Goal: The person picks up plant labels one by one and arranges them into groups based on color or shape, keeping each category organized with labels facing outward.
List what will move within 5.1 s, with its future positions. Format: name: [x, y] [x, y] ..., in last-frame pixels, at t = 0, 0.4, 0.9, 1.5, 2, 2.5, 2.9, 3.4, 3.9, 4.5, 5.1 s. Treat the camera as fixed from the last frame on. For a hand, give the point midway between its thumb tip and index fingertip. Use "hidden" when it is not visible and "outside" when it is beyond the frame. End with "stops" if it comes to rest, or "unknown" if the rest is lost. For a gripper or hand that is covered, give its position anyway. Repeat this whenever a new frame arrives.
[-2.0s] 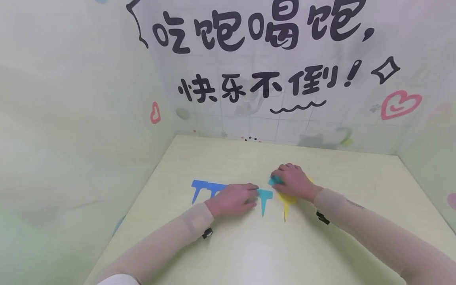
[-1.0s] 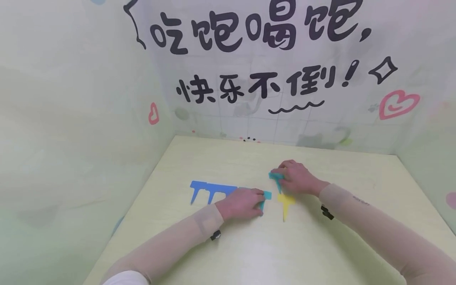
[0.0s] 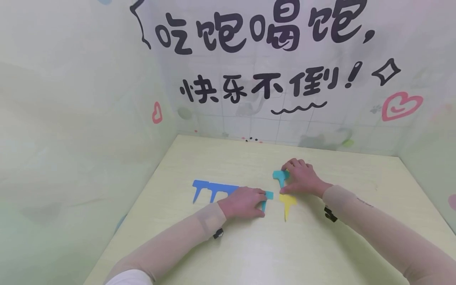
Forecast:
teal T-shaped plant label: [281, 177] [280, 181] [275, 198] [275, 198] [275, 198] [275, 198] [277, 199] [287, 197] [286, 196] [290, 192] [291, 196]
yellow T-shaped plant label: [288, 203] [288, 203] [288, 203] [290, 204] [303, 202] [306, 205] [308, 207] [311, 211] stops
right hand: [274, 181] [277, 180] [275, 186] [283, 203] [299, 202] [282, 200] [277, 203] [287, 196] [284, 200] [289, 197] [291, 197]

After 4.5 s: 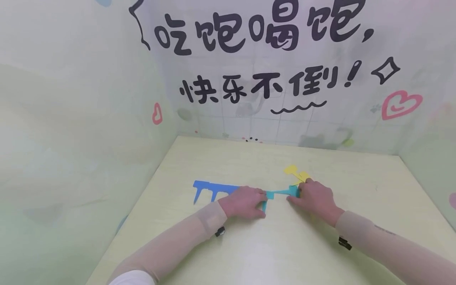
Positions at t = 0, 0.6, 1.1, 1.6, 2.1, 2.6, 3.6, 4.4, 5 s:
teal T-shaped plant label: [290, 192] [291, 196] [289, 202] [282, 201] [288, 199] stops
yellow T-shaped plant label: [311, 210] [311, 210] [311, 210] [311, 210] [311, 210] [311, 202] [315, 200] [321, 202] [305, 199]
left hand: [260, 207] [260, 207] [260, 207] [260, 206] [260, 203] [261, 201] [280, 209] stops
right hand: [289, 197] [292, 196] [286, 199] [279, 198] [285, 188] [303, 192] [306, 203] [316, 200] [300, 196]

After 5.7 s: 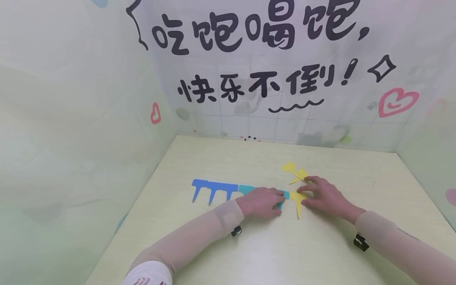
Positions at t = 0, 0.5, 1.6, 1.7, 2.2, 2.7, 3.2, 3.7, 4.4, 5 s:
yellow T-shaped plant label: [301, 176] [301, 176] [305, 179] [305, 179] [307, 178] [310, 178] [314, 183] [315, 192] [317, 203] [316, 204]
left hand: [277, 205] [287, 207] [296, 210] [296, 209] [293, 212] [292, 214] [291, 215] [295, 210] [290, 213] [286, 202]
right hand: [293, 195] [300, 179] [304, 180] [303, 178] [300, 180] [304, 177] [309, 181] [311, 190] [312, 202] [304, 176]

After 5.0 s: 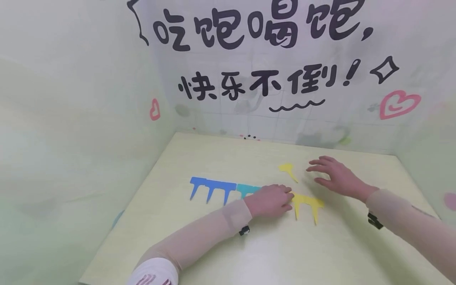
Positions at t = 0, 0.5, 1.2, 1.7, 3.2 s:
yellow T-shaped plant label: [288, 169] [288, 169] [290, 169] [291, 169] [317, 172]
left hand: [284, 202] [272, 198] [274, 201] stops
right hand: [304, 176] [288, 165] [285, 168] [283, 168] [313, 172]

